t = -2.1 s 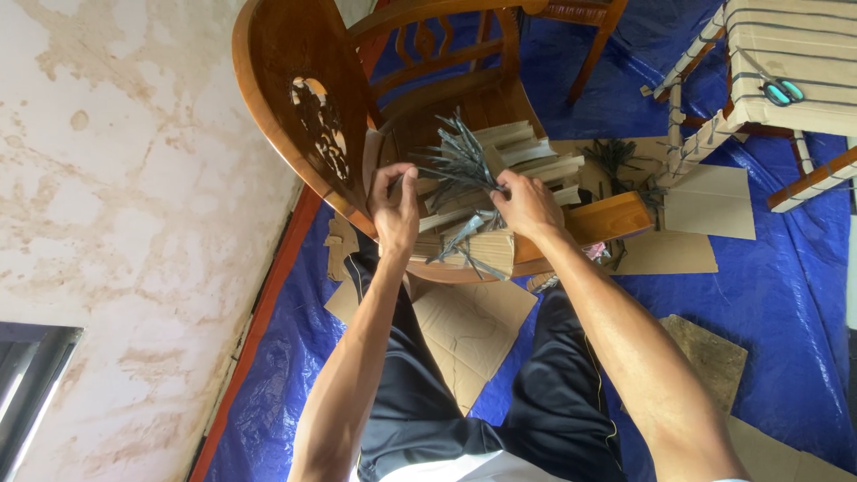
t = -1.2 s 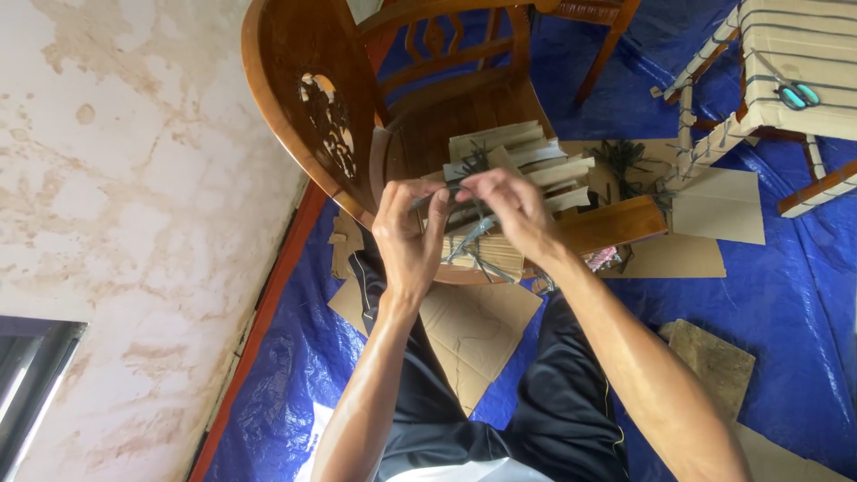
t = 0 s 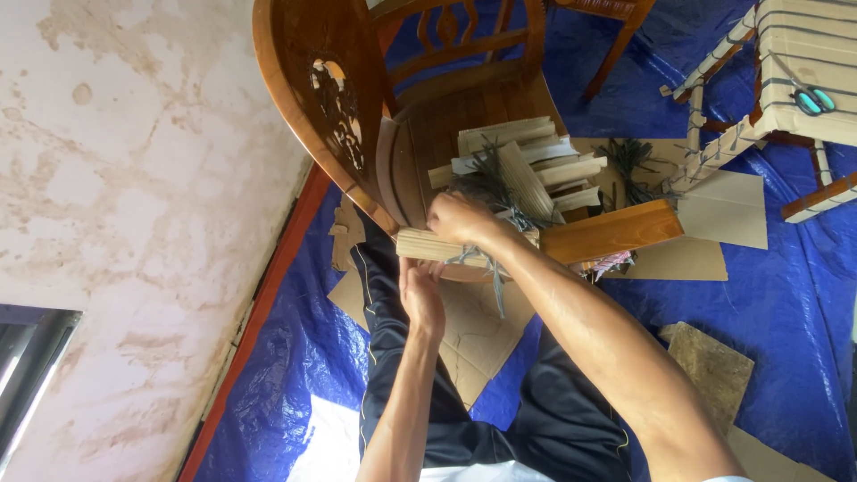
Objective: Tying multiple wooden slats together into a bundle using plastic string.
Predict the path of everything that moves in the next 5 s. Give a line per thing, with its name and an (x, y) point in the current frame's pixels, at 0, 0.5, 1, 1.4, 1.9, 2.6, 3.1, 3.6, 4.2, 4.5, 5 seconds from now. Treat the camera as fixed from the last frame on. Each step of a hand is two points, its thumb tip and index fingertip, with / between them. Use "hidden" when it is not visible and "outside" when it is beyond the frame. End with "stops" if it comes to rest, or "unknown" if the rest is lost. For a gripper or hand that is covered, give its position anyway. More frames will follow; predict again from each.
grey plastic string: (428, 262) (427, 267) (429, 264) (424, 268) (422, 246) (413, 247) (422, 242) (424, 246) (419, 256) (421, 261) (437, 239)
left hand: (423, 260)/(411, 235) (428, 253)/(430, 248) (428, 270)/(436, 278) (428, 278)/(435, 290) (429, 268)/(422, 267) (428, 258)/(424, 257) (423, 245)/(419, 244) (418, 268)/(422, 236) (416, 261)/(420, 237) (422, 262)/(430, 265) (424, 261)/(418, 274)
right hand: (434, 224)/(438, 233) (439, 231)/(443, 242) (439, 220)/(438, 224) (452, 230)/(432, 230) (443, 239)/(435, 235) (429, 257)/(429, 251) (431, 265)/(432, 264) (424, 249)/(429, 258) (438, 249)/(428, 245) (436, 252)/(431, 252) (454, 223)/(454, 223)

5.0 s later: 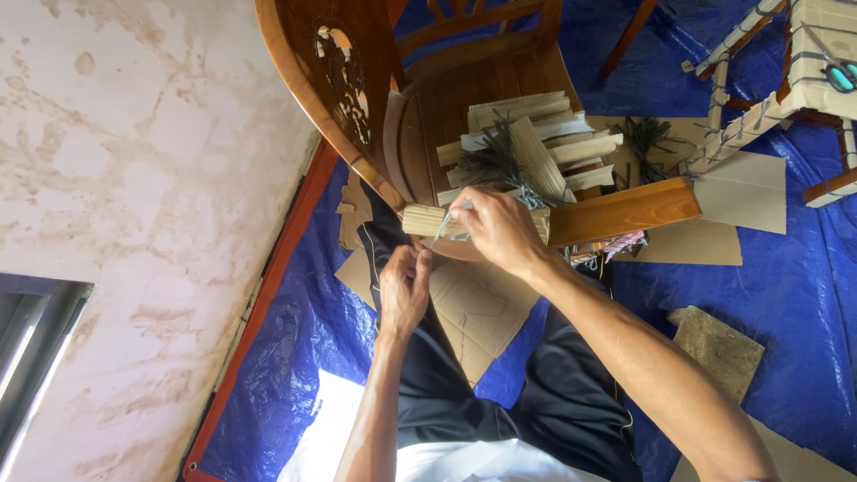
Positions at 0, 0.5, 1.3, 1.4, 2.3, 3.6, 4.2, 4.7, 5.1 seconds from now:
grey plastic string: (441, 229) (438, 229) (440, 230) (441, 230) (434, 247) (433, 236) stops
left hand: (427, 251)/(421, 264) (402, 249)/(411, 258) (398, 250)/(411, 263) (406, 252)/(415, 264) (409, 250)/(418, 262) (408, 264)/(415, 273) stops
right hand: (457, 213)/(458, 213) (452, 199)/(453, 212) (443, 191)/(444, 207) (449, 181)/(449, 198) (440, 237)/(440, 235) (434, 229)/(438, 242) stops

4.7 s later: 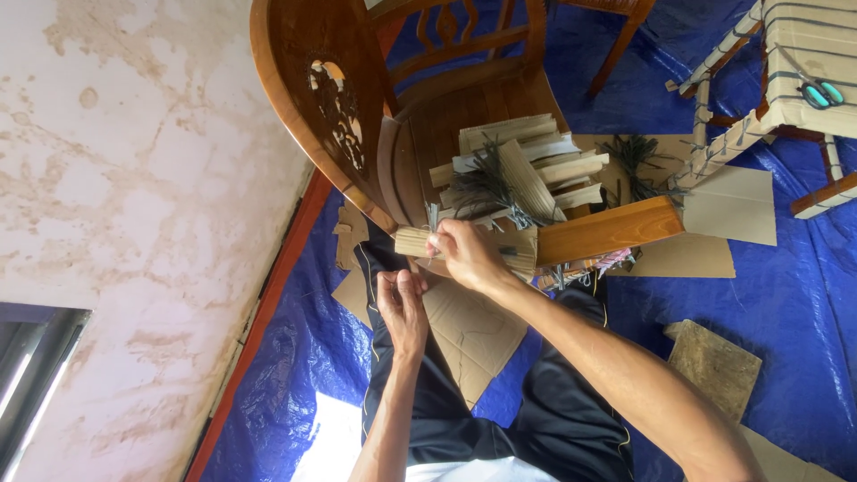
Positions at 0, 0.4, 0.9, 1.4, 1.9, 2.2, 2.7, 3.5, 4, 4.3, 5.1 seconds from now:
left hand: (403, 273)/(409, 283) (402, 274)/(408, 283) (410, 268)/(414, 279) (396, 268)/(402, 278) (417, 229)/(409, 235) (414, 244)/(414, 232) (426, 255)/(420, 234) (419, 248)/(425, 232) (424, 257)/(420, 251) (418, 266)/(414, 259) (437, 263)/(424, 251)
right hand: (433, 236)/(433, 251) (432, 238)/(433, 252) (436, 236)/(438, 251) (432, 239)/(430, 245) (429, 250)/(431, 261) (421, 248)/(425, 255) (426, 252)/(426, 252) (434, 243)/(433, 238) (435, 221)/(426, 224) (440, 190)/(428, 191) (444, 247)/(431, 243)

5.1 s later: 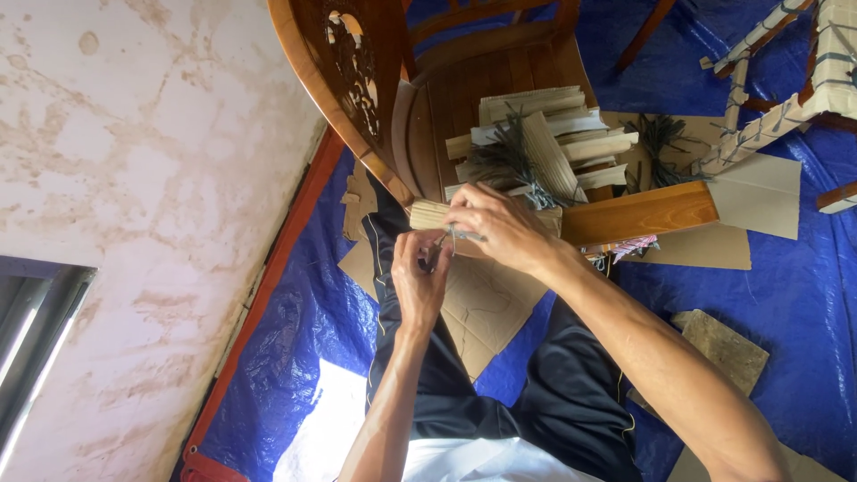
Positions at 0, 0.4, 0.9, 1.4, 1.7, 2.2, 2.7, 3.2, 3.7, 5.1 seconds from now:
grey plastic string: (449, 237) (455, 240) (449, 239) (440, 218) (435, 218) (434, 185) (450, 172) (405, 196) (325, 206) (458, 183)
grey plastic string: hidden hidden hidden hidden hidden hidden hidden (552, 159) (683, 137) hidden
left hand: (454, 249)/(442, 234) (459, 245)/(447, 242) (456, 242)/(442, 241) (445, 244)/(446, 239) (439, 246)/(441, 240) (423, 235)/(421, 223) (455, 190)/(459, 173) (402, 190)/(412, 188) (319, 212)/(324, 207) (442, 209)/(443, 195)
right hand: (462, 232)/(449, 227) (473, 218)/(454, 208) (470, 214)/(451, 214) (465, 197)/(462, 203) (458, 201)/(453, 206) (469, 172)/(455, 176) (482, 185)/(461, 172) (602, 137)/(581, 137) (752, 146)/(737, 143) (485, 200)/(487, 211)

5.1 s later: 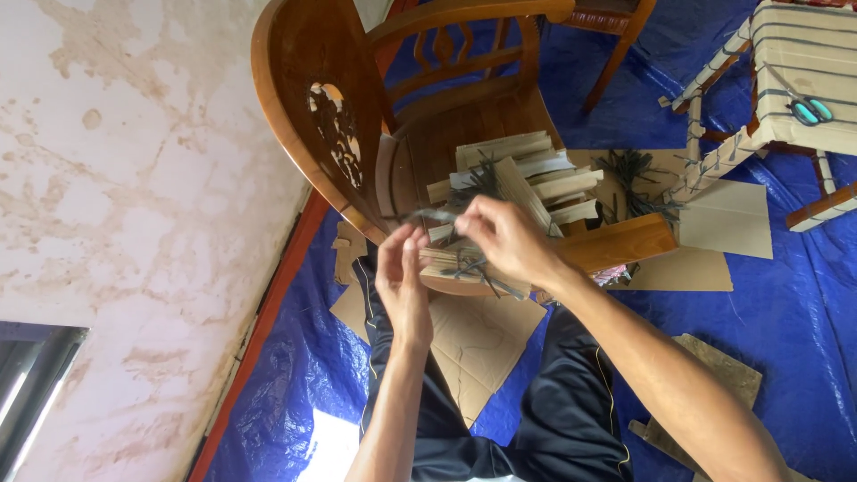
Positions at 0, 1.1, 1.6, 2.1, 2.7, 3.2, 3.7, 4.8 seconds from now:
grey plastic string: (428, 216) (429, 274) (434, 270) (437, 254) (424, 257) (423, 257) (418, 253) (430, 261)
left hand: (415, 241)/(416, 228) (433, 270)/(443, 273) (429, 284)/(439, 282) (417, 281)/(418, 283) (413, 275)/(412, 279) (419, 260)/(414, 261) (402, 247)/(409, 241) (429, 264)/(425, 264)
right hand: (455, 230)/(458, 239) (444, 244)/(448, 246) (442, 235)/(435, 243) (450, 244)/(422, 242) (430, 247)/(428, 247) (429, 260)/(427, 256) (427, 258)/(432, 264) (441, 255)/(438, 254)

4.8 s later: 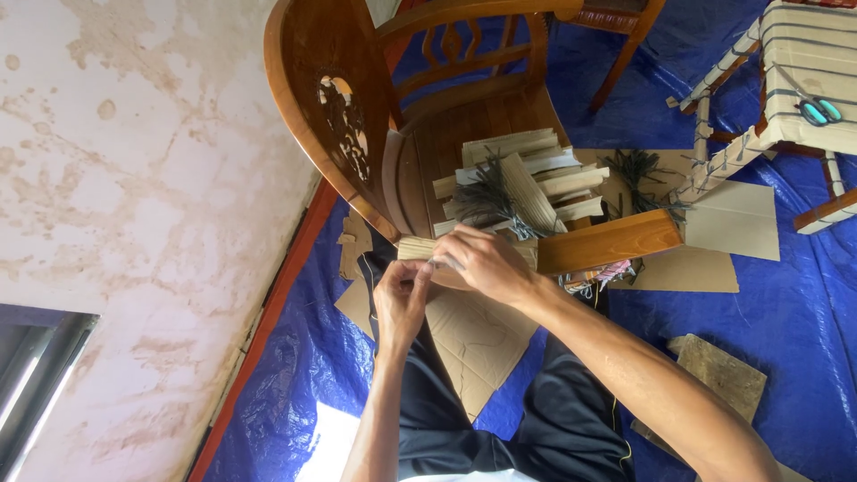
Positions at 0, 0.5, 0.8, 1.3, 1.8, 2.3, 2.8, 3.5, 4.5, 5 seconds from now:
grey plastic string: (431, 264) (438, 248) (439, 249) (435, 250) (434, 252) (425, 247) (429, 252) (430, 257) (437, 261) (439, 246)
left hand: (430, 267)/(426, 266) (405, 272)/(422, 267) (407, 268)/(421, 287) (409, 266)/(422, 285) (403, 267)/(417, 285) (418, 244)/(425, 250) (419, 234)/(417, 240) (434, 264)/(426, 238) (428, 257)/(431, 247) (426, 272)/(425, 263)
right hand: (442, 257)/(439, 256) (449, 225)/(447, 227) (449, 213)/(446, 214) (441, 251)/(442, 243) (438, 249)/(441, 250) (428, 254)/(428, 255) (435, 259)/(430, 259) (435, 263)/(432, 261) (442, 256)/(441, 250) (447, 239)/(450, 237)

